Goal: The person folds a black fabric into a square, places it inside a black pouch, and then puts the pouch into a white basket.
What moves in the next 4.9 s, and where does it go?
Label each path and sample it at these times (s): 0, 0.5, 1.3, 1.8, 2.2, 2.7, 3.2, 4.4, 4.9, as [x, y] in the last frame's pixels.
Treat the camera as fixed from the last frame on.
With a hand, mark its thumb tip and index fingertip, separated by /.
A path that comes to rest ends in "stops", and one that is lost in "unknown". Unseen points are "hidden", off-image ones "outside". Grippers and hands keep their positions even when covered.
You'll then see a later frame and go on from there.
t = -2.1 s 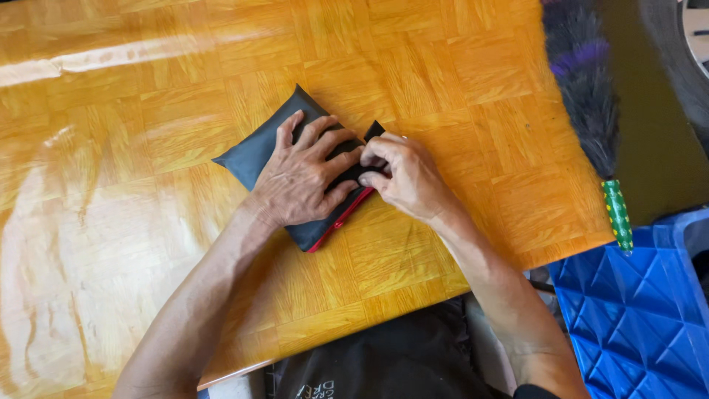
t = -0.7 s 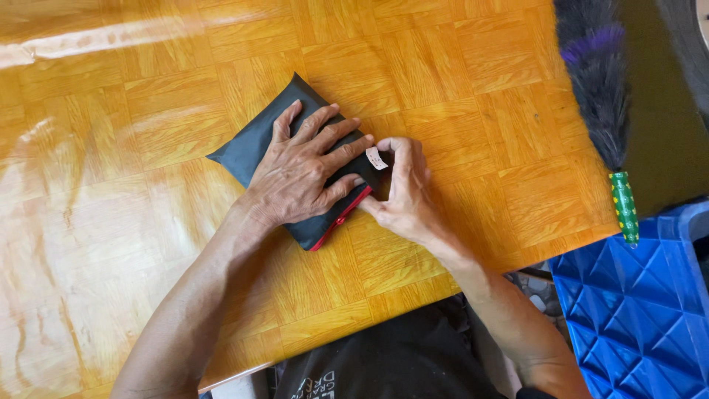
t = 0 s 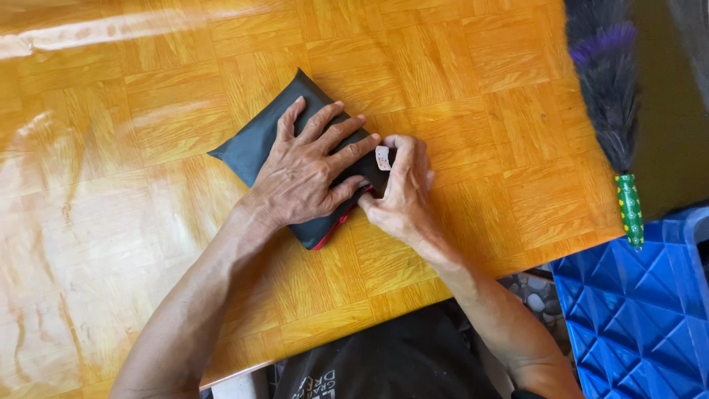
black zip pouch with red trim and VISION label: [299, 157] [302, 158] [302, 157] [301, 157] [302, 156] [303, 160] [303, 158] [302, 156] [297, 176]
left hand: [365, 181]/[377, 141] [368, 182]/[384, 158] [367, 192]/[388, 151] [367, 191]/[388, 150] [369, 190]/[389, 151] [369, 192]/[392, 160] [379, 182]/[394, 159] [365, 169]/[373, 162] [387, 166]/[370, 160]
right hand: [366, 195]/[385, 142] [372, 187]/[409, 136] [354, 220]/[356, 217] [352, 217]/[350, 211] [363, 217]/[356, 213] [364, 214]/[361, 211] [374, 214]/[370, 225] [369, 202]/[371, 203] [367, 211]/[370, 216]

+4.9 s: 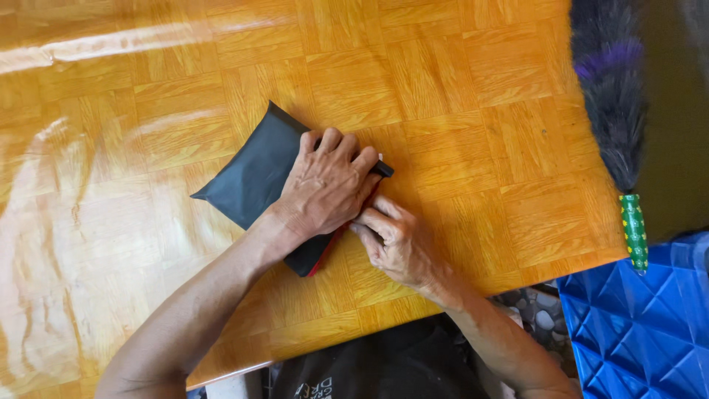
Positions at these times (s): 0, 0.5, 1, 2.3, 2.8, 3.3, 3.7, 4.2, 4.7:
left hand: [377, 178]/[361, 172] [373, 182]/[358, 172] [375, 183]/[357, 173] [363, 181]/[359, 174] [365, 179]/[358, 174] [367, 178]/[358, 173] [367, 180]/[358, 174] [367, 186]/[358, 171] [370, 191]/[360, 168]
right hand: [356, 222]/[358, 228] [365, 216]/[373, 229] [369, 207]/[374, 217] [371, 194]/[378, 201] [374, 190]/[378, 200] [382, 187]/[385, 196] [382, 183]/[386, 193] [389, 178]/[392, 184] [396, 176]/[399, 163]

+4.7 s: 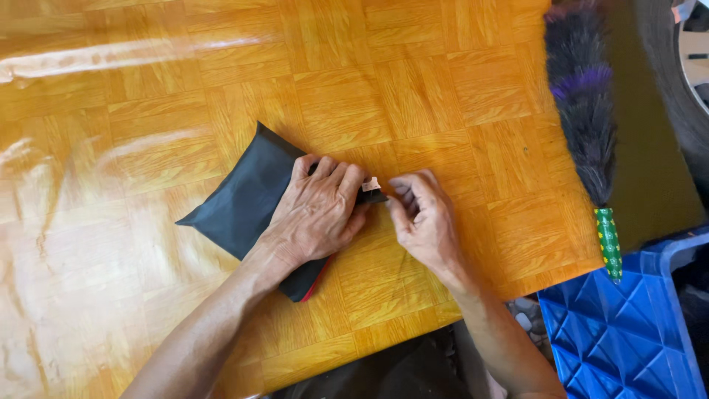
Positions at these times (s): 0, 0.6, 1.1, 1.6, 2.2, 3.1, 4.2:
black zip pouch with red trim and VISION label: [278, 212] [280, 216] [288, 168] [314, 161] [323, 168] stops
left hand: [365, 214]/[356, 191] [290, 156]/[249, 122] [249, 103]/[275, 121] [276, 110]/[281, 132] [289, 111]/[291, 129] [286, 111]/[289, 131] [274, 106]/[282, 133]
right hand: [390, 198]/[394, 185] [334, 241]/[338, 224] [311, 209]/[303, 223] [351, 77]/[351, 94] [334, 113]/[363, 78] [344, 142]/[340, 154] [364, 90]/[372, 112]

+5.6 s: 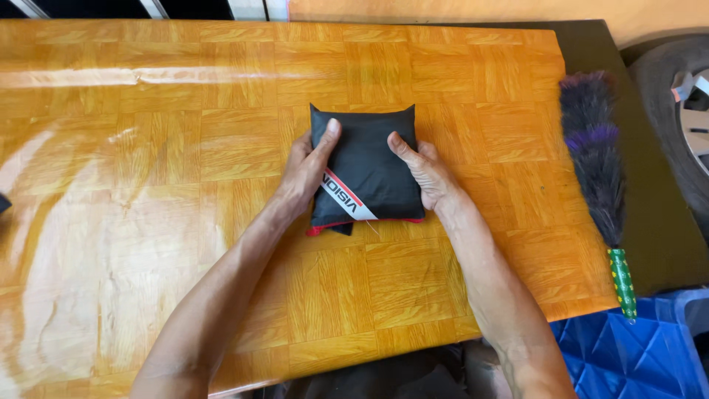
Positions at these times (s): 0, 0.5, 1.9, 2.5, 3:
black zip pouch with red trim and VISION label: [364, 166] [361, 170] [138, 369] [89, 335] [115, 343]
left hand: [347, 115]/[348, 140] [352, 140]/[327, 142] outside outside outside
right hand: [381, 132]/[381, 141] [367, 128]/[402, 119] [169, 374]/[182, 331] [76, 343]/[120, 283] [150, 354]/[155, 299]

